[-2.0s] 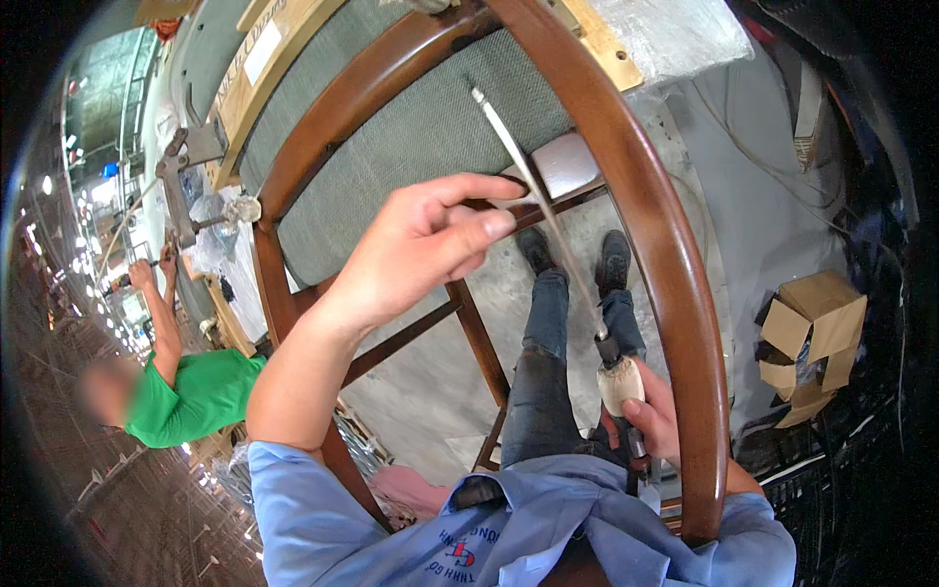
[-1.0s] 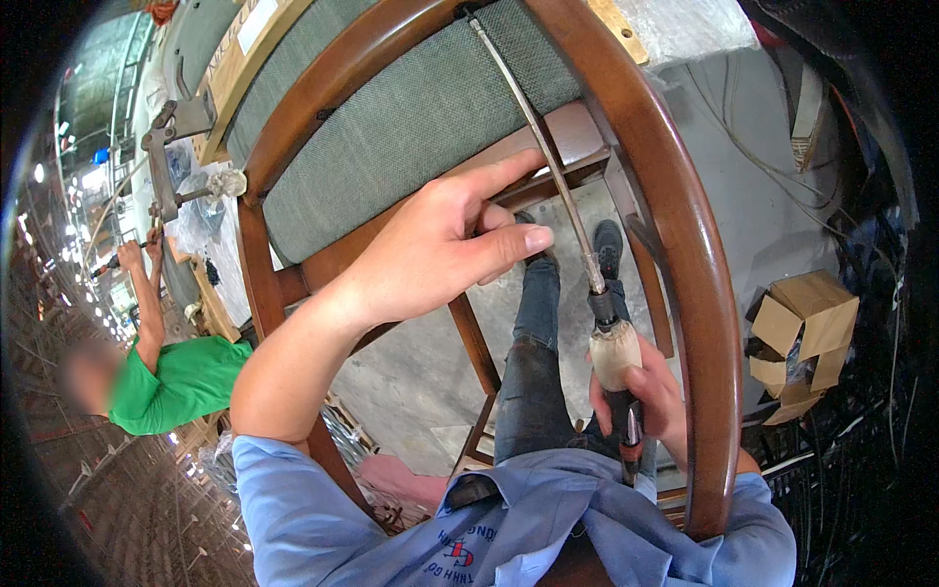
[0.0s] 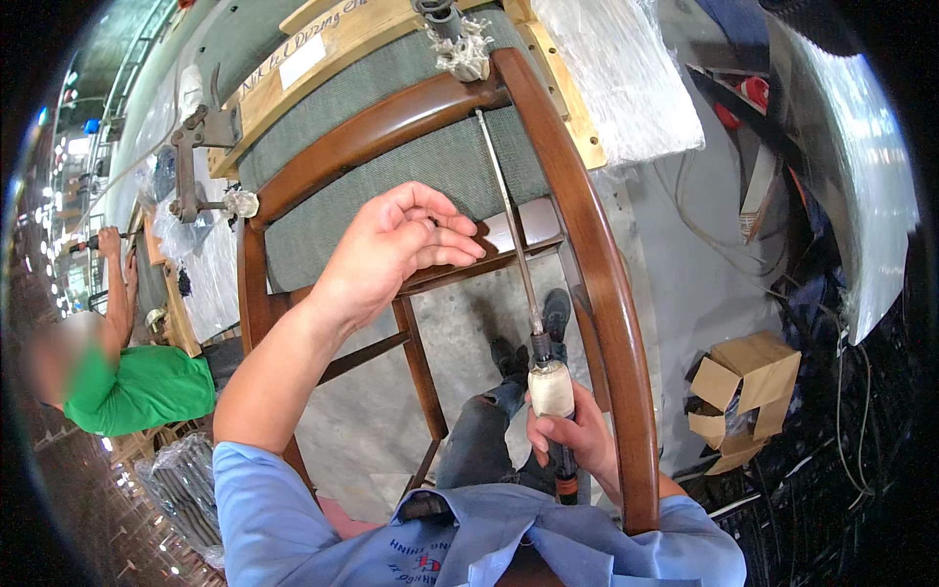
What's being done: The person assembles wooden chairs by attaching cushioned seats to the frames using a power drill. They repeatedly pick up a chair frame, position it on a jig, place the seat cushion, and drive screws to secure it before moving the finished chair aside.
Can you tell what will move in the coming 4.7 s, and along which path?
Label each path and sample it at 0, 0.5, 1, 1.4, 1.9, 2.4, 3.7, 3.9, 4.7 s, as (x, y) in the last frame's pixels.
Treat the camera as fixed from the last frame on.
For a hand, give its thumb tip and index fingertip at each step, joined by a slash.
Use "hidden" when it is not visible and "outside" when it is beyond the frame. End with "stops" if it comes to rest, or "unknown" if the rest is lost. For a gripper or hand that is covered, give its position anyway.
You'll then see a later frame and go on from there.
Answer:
power screwdriver with long bit: (550, 387) (554, 442) (519, 436) (518, 433) (458, 423) (447, 406) (446, 411) (444, 411) (441, 402)
left hand: (433, 221)/(454, 214) (323, 228)/(342, 231) (355, 214)/(365, 237) (364, 239)/(357, 261) (376, 228)/(371, 248) (384, 241)/(373, 253) (384, 241)/(374, 253) (383, 241)/(374, 251) (330, 240)/(348, 233)
right hand: (534, 424)/(529, 398) (539, 476)/(550, 443) (502, 464)/(514, 432) (505, 464)/(515, 428) (446, 451)/(446, 425) (433, 433)/(436, 408) (432, 440)/(433, 414) (428, 439)/(430, 413) (425, 434)/(424, 399)

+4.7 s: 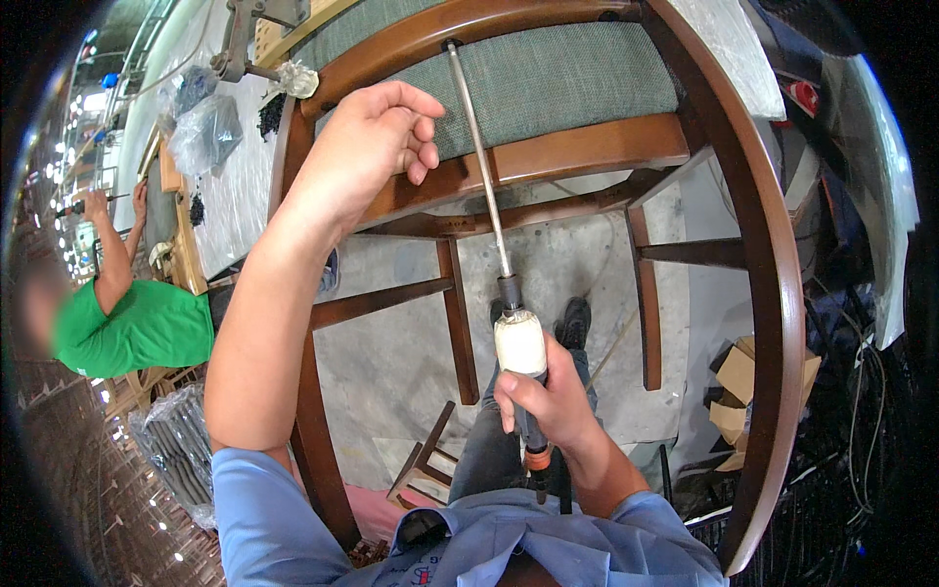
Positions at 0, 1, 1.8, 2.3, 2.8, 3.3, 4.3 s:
power screwdriver with long bit: (519, 342) (547, 380) (439, 362) (420, 352) (392, 364) (387, 353) (790, 481)
left hand: (420, 115)/(442, 114) (421, 77)/(434, 61) (414, 264)/(378, 214) (416, 256)/(376, 204) (416, 259)/(376, 203) (425, 268)/(389, 211) (354, 155)/(351, 171)
right hand: (498, 380)/(495, 338) (536, 412)/(539, 373) (436, 392)/(429, 356) (415, 379)/(413, 349) (387, 389)/(383, 373) (377, 375)/(375, 360) (770, 459)/(782, 446)

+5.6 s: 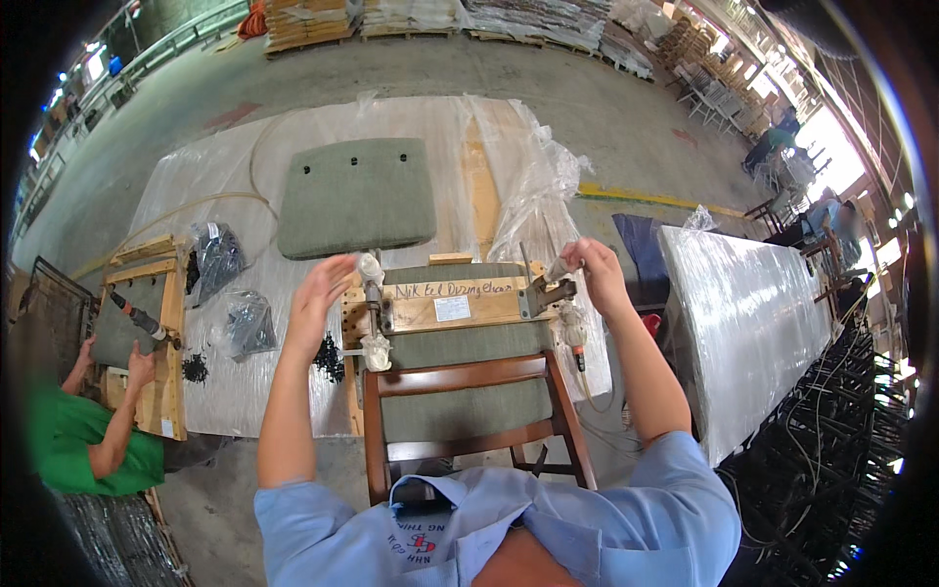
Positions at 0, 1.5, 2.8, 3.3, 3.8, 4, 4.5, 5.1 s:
wooden chair with green cushion: (469, 437) (563, 569) (820, 318) (821, 319) hidden hidden hidden hidden
left hand: (328, 273)/(350, 269) outside/(467, 583) (612, 492)/(601, 485) (610, 471)/(596, 463) outside outside outside outside
right hand: (578, 235)/(568, 256) (621, 549)/(624, 541) (814, 355)/(818, 362) (804, 360)/(808, 370) (556, 508)/(547, 501) (508, 507)/(506, 498) (412, 580)/(411, 571) outside

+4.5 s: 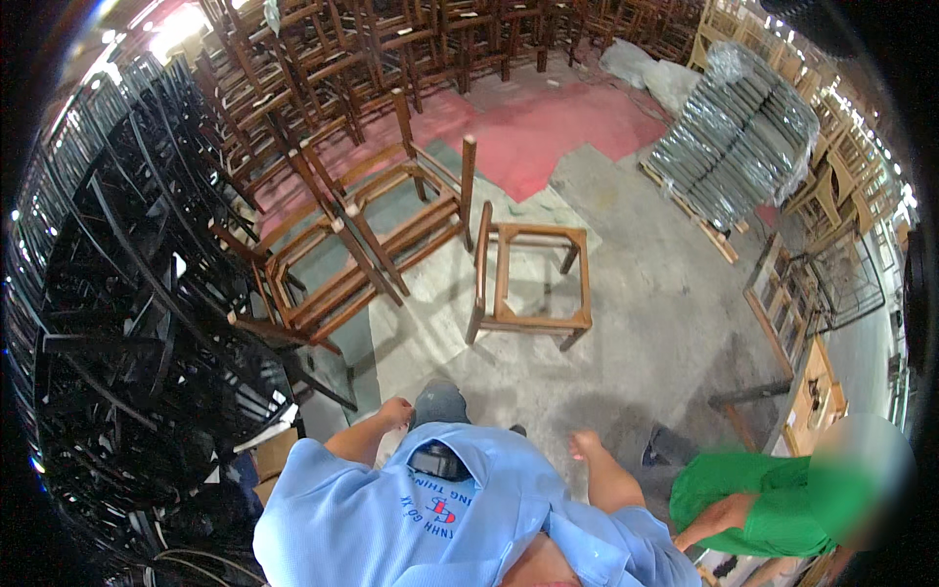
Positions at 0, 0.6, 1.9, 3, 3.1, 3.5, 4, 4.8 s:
brown wooden chair frame: (521, 279) (515, 282) (539, 548) outside outside outside outside (621, 584)
left hand: (408, 410)/(409, 414) (369, 308)/(370, 315) (595, 493)/(598, 486) (718, 575)/(705, 563) (719, 580)/(706, 567) (716, 580)/(705, 564) (711, 581)/(699, 566) outside/(690, 577)
right hand: (562, 430)/(561, 433) (456, 301)/(478, 305) outside outside outside outside outside outside

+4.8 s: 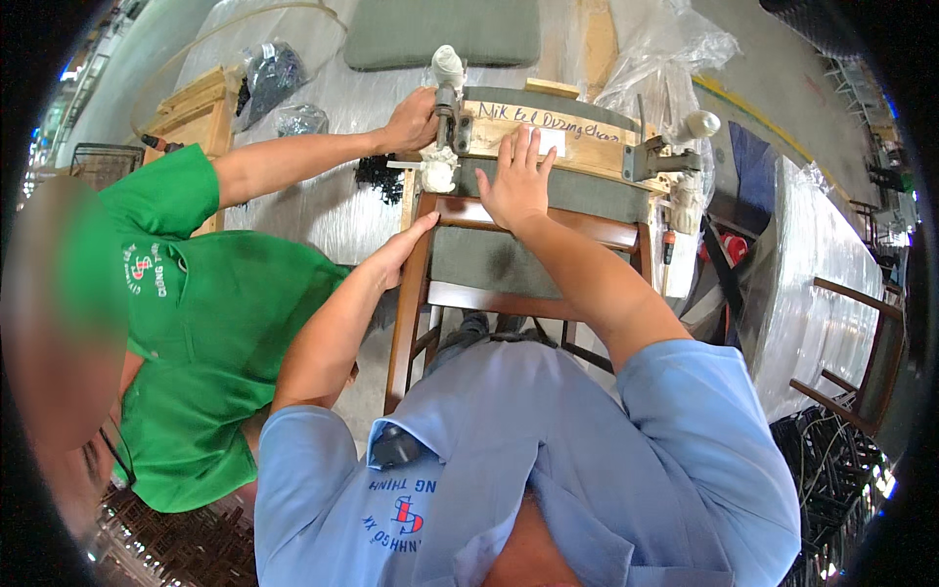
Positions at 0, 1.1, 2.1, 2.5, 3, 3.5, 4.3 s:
brown wooden chair frame: (506, 302) (518, 297) (514, 292) (537, 304) (541, 308) (526, 302) (533, 302)
toggle clamp with white wrapped handle: (675, 156) (675, 156) (675, 156) (675, 156) (675, 156) (664, 148) (611, 146)
left hand: (437, 215)/(438, 234) (425, 205)/(421, 229) (415, 205)/(411, 224) (510, 244)/(496, 253) (600, 210)/(588, 211) (695, 113)/(660, 74) (638, 84)/(617, 82)
right hand: (482, 172)/(512, 136) (436, 39)/(467, 50) (562, 286)/(573, 286) (617, 275)/(613, 278) (611, 284)/(620, 281) (608, 280)/(618, 279) (607, 276)/(615, 278)

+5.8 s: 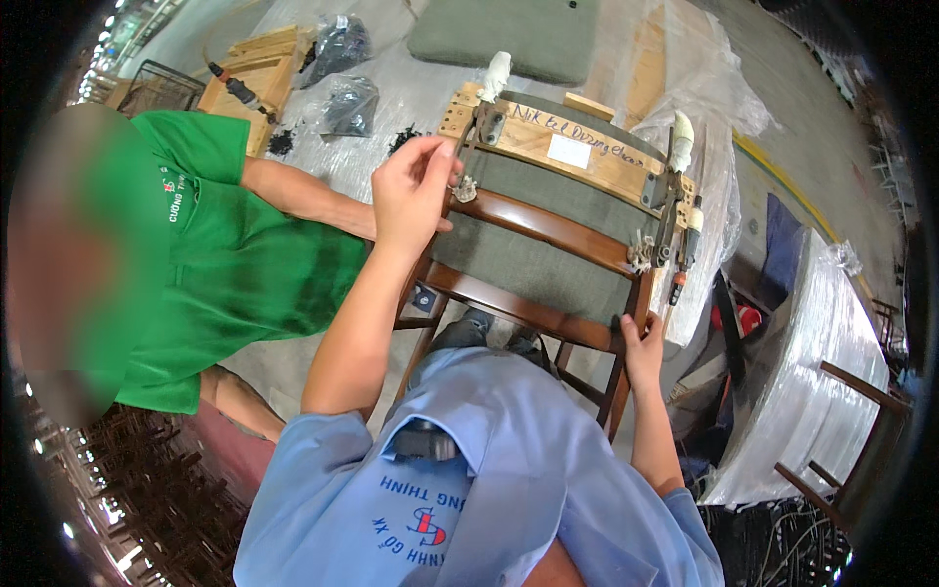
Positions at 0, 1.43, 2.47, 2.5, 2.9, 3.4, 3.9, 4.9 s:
power screwdriver with long bit: (691, 232) (691, 232) (714, 252) (717, 255) (708, 318) (542, 499) (515, 517) (526, 476)
handful of black screws: hidden (407, 180) (396, 204) (397, 203) (394, 193) hidden hidden hidden
left hand: (449, 151)/(455, 150) (419, 200)/(399, 189) (388, 194)/(395, 193) (388, 193)/(396, 192) (381, 182)/(395, 180) (400, 187)/(402, 175) (502, 283)/(510, 271) (568, 302)/(572, 294)
right hand: (631, 318)/(645, 315) (690, 289)/(710, 291) (719, 256)/(704, 255) (723, 261)/(707, 260) (727, 334)/(697, 315) (556, 514)/(558, 480) (500, 527)/(515, 506) (510, 488)/(528, 465)

